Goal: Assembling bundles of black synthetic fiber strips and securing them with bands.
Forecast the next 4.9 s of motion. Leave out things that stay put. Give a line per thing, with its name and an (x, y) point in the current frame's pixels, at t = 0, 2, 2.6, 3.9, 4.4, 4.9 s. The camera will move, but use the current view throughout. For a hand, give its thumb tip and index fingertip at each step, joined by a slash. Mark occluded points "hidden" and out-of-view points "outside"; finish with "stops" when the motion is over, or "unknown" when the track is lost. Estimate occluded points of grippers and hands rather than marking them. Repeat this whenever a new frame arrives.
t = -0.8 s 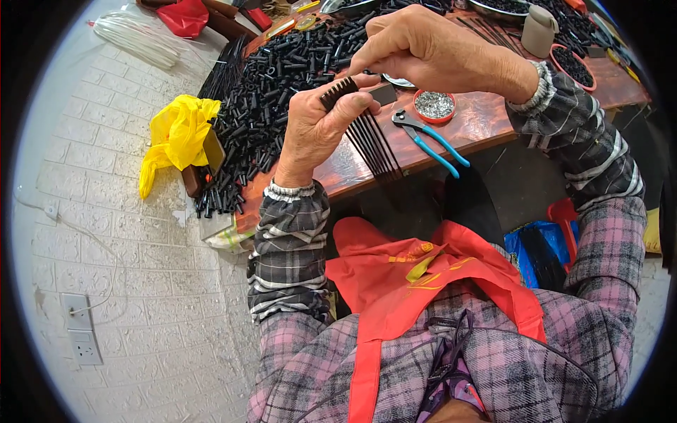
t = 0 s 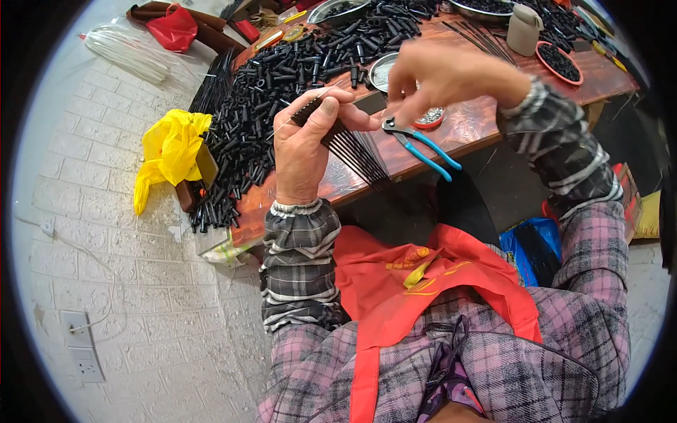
bundle of long black strips: (354, 151) (379, 204) (380, 213) hidden hidden hidden
thin silver wire: (309, 105) (262, 181) (351, 366) hidden hidden hidden
left hand: (339, 105)/(358, 105) (389, 173)/(361, 136) (384, 174)/(360, 137) unknown
right hand: (415, 132)/(409, 109) (404, 82)/(411, 82) (370, 108)/(354, 108) (374, 108)/(354, 108) (372, 102)/(353, 103) (367, 106)/(353, 108)

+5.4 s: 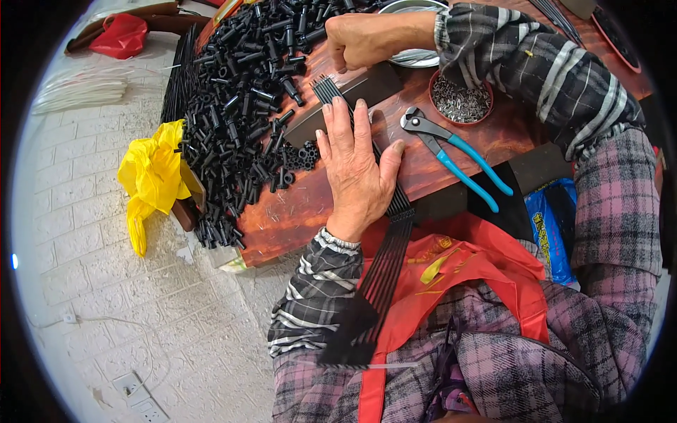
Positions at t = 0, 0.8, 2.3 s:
right hand: (362, 76)/(351, 80) (408, 4)/outside (369, 79)/(348, 82)

